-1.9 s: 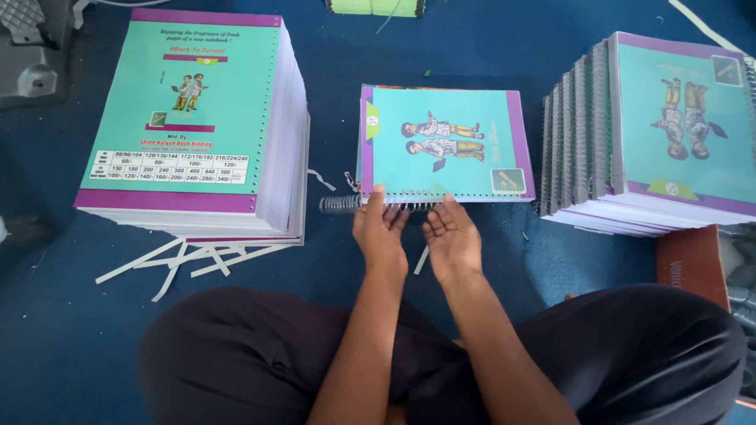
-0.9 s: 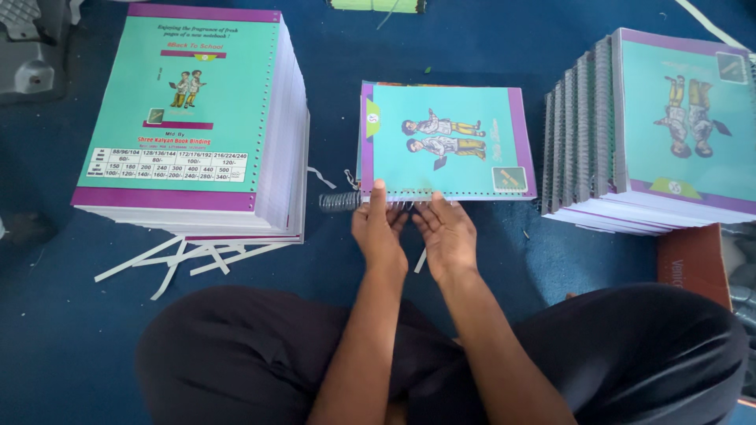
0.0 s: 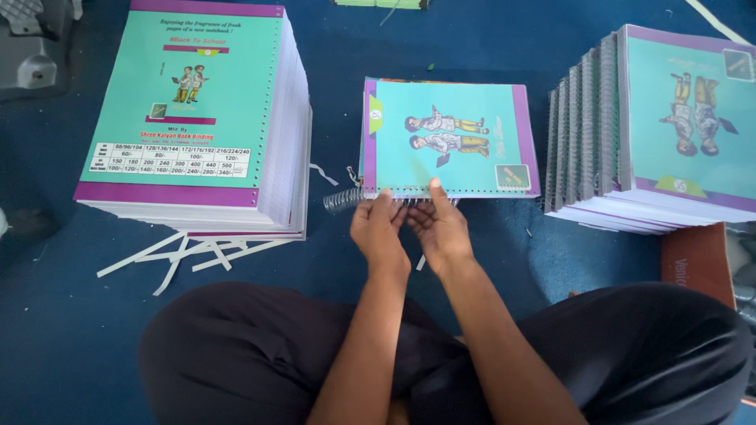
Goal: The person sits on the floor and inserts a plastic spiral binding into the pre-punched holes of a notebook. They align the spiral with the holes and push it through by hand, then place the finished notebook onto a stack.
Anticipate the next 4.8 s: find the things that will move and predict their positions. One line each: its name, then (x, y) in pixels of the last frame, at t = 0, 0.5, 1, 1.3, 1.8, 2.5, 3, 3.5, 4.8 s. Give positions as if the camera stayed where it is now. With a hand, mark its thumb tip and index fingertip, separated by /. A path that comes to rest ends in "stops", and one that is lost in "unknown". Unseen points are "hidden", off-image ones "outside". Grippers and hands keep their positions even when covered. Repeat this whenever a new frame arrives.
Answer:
right hand: (436, 182)/(424, 194) (429, 188)/(426, 192) (429, 191)/(424, 195) (440, 193)/(432, 191) (459, 204)/(455, 203) (461, 191)/(447, 200) (462, 188)/(446, 200) (456, 191)/(440, 186) (430, 197)/(430, 188)

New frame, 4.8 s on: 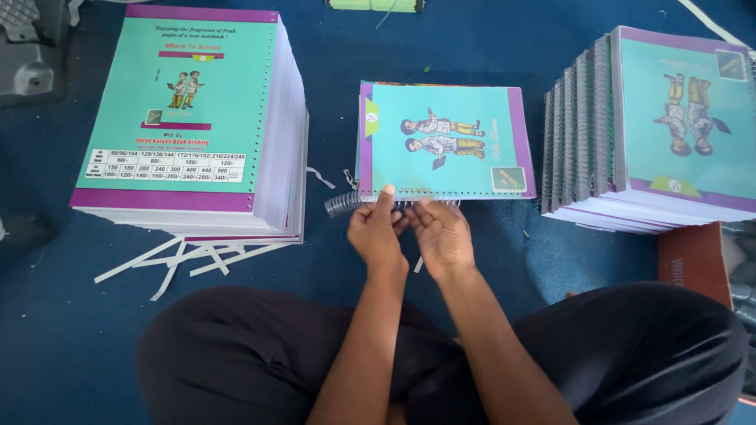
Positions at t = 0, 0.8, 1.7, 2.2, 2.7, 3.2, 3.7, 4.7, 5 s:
left hand: (388, 190)/(382, 201) (373, 195)/(373, 196) (373, 188)/(373, 198) (394, 188)/(391, 194) (428, 200)/(403, 186) (395, 195)/(394, 188) (378, 191)/(384, 201) (395, 189)/(387, 202) (386, 197)/(381, 189)
right hand: (428, 199)/(429, 190) (434, 193)/(435, 203) (465, 194)/(460, 203) (466, 185)/(445, 203) (468, 180)/(448, 198) (452, 185)/(446, 198) (465, 186)/(451, 198) (433, 197)/(436, 190) (440, 185)/(438, 194)

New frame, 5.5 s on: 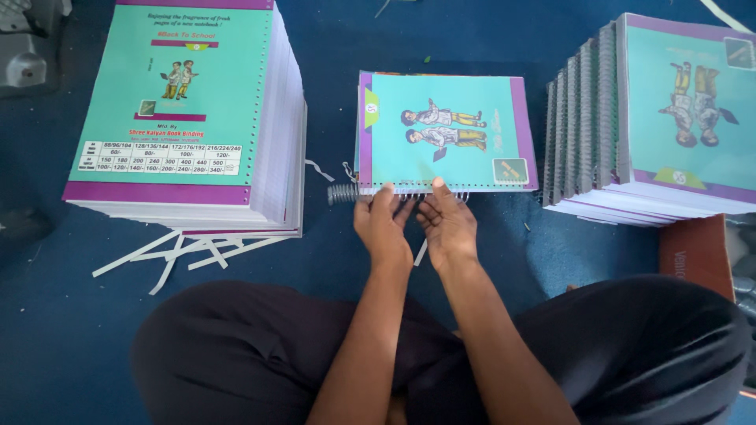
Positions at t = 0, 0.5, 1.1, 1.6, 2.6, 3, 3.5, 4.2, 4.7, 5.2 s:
left hand: (386, 187)/(383, 183) (389, 180)/(385, 189) (388, 183)/(386, 182) (382, 183)/(383, 186) (387, 183)/(382, 180) (394, 180)/(381, 190) (411, 187)/(384, 175) (384, 179)/(380, 195) (381, 179)/(384, 195) (388, 181)/(389, 183)
right hand: (440, 181)/(434, 190) (468, 193)/(463, 197) (470, 189)/(455, 195) (473, 177)/(453, 197) (443, 187)/(445, 183) (435, 191)/(434, 186) (431, 186)/(425, 182) (435, 191)/(433, 185) (451, 183)/(439, 183) (467, 181)/(456, 185)

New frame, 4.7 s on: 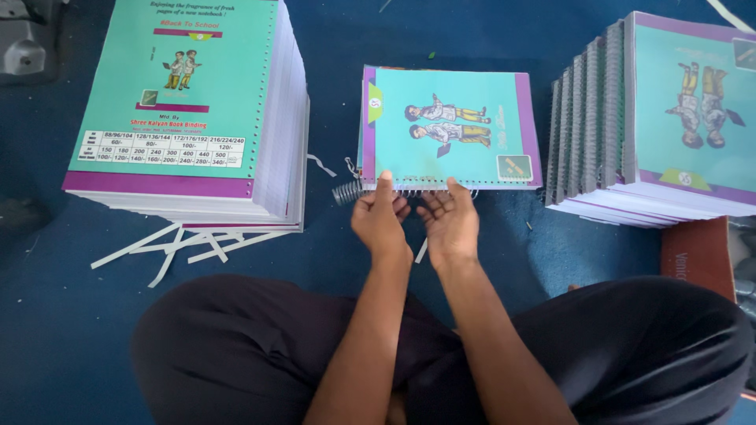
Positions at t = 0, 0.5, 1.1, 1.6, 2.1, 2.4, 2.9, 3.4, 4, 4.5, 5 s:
left hand: (384, 175)/(386, 192) (391, 178)/(392, 179) (382, 175)/(381, 180) (367, 180)/(374, 177) (381, 174)/(369, 183) (393, 181)/(366, 178) (382, 179)/(369, 183) (368, 173)/(365, 185) (371, 173)/(368, 183) (402, 176)/(380, 179) (403, 178)/(385, 180)
right hand: (454, 181)/(442, 181) (470, 179)/(459, 183) (470, 194)/(471, 192) (477, 184)/(467, 191) (455, 181)/(447, 178) (444, 177)/(444, 182) (422, 180)/(432, 174) (427, 188)/(433, 177) (424, 185)/(433, 175) (440, 187)/(440, 182) (477, 190)/(465, 189)

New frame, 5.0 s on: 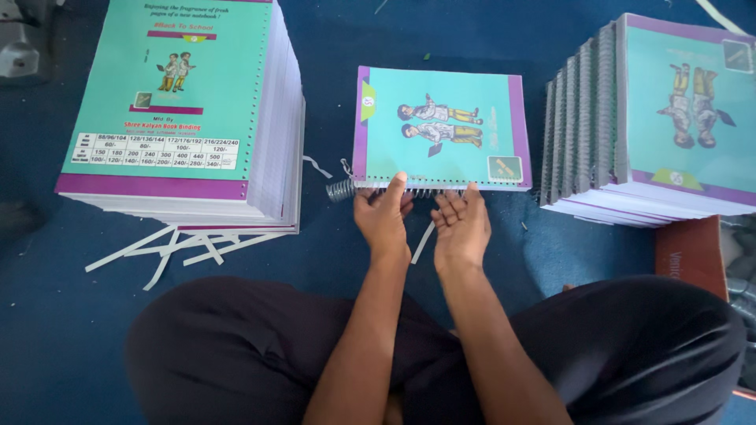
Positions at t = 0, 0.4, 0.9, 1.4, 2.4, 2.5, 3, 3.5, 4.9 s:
left hand: (401, 177)/(382, 180) (402, 181)/(392, 176) (400, 181)/(392, 176) (391, 176)/(385, 184) (383, 179)/(382, 181) (383, 176)/(381, 185) (380, 174)/(379, 184) (376, 175)/(379, 180) (414, 176)/(409, 180)
right hand: (474, 189)/(463, 189) (479, 187)/(457, 190) (474, 183)/(458, 187) (462, 184)/(455, 180) (438, 174)/(426, 180) (427, 184)/(426, 175) (429, 176)/(419, 181) (420, 178)/(417, 184) (476, 191)/(471, 191)

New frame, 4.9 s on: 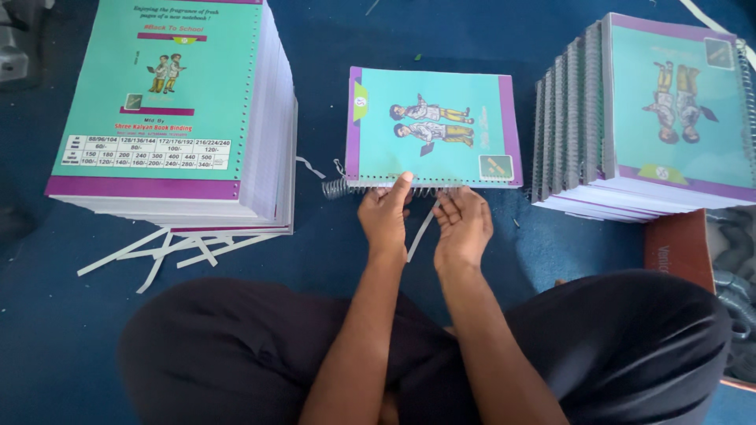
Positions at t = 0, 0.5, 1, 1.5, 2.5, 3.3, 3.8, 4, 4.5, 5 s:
left hand: (407, 175)/(402, 180) (408, 176)/(404, 180) (405, 180)/(403, 175) (409, 179)/(402, 176) (409, 181)/(404, 177) (407, 176)/(396, 176) (369, 180)/(368, 183) (369, 181)/(368, 181) stops
right hand: (468, 191)/(463, 190) (471, 182)/(463, 190) (474, 172)/(459, 189) (473, 167)/(455, 184) (473, 168)/(456, 188) (434, 185)/(441, 177) (439, 176)/(435, 176) (439, 178)/(434, 176) (434, 177)/(435, 181) (424, 180)/(426, 180)

